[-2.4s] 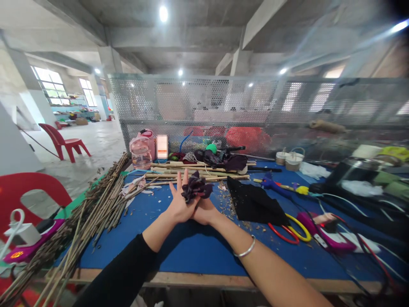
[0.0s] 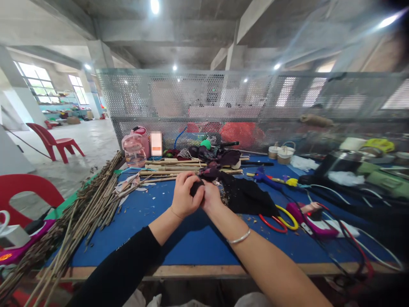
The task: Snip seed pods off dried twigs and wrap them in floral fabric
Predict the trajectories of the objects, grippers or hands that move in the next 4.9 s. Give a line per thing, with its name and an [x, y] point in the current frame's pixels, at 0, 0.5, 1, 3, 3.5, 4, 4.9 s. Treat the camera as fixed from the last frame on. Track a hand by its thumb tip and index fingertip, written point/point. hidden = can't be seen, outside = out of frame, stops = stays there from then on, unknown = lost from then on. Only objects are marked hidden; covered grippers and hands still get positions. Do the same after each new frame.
dark purple floral fabric: [203, 178] [198, 184] [209, 178] [196, 192] [184, 184] [193, 188] [189, 180]
left hand: [201, 189]/[200, 182] [190, 177]/[193, 180] [202, 191]/[206, 189] [202, 205]/[202, 184] [180, 177]/[185, 181] [194, 189]/[189, 180] [195, 182]/[191, 177]
right hand: [199, 178]/[197, 181] [191, 180]/[193, 177] [201, 172]/[194, 172] [196, 184]/[195, 185] [183, 183]/[185, 175] [193, 196]/[190, 198] [192, 187]/[191, 189]

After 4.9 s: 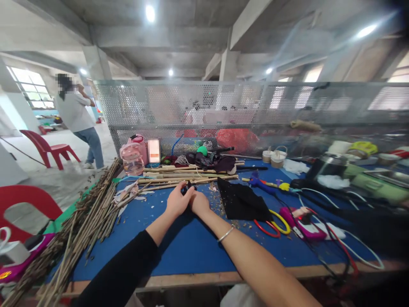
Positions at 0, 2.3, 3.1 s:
dark purple floral fabric: [187, 188] [192, 201] [185, 184]
left hand: [193, 190]/[189, 185] [174, 176]/[179, 180] [190, 193]/[190, 187]
right hand: [191, 194]/[190, 196] [187, 177]/[186, 182] [186, 183]/[185, 175]

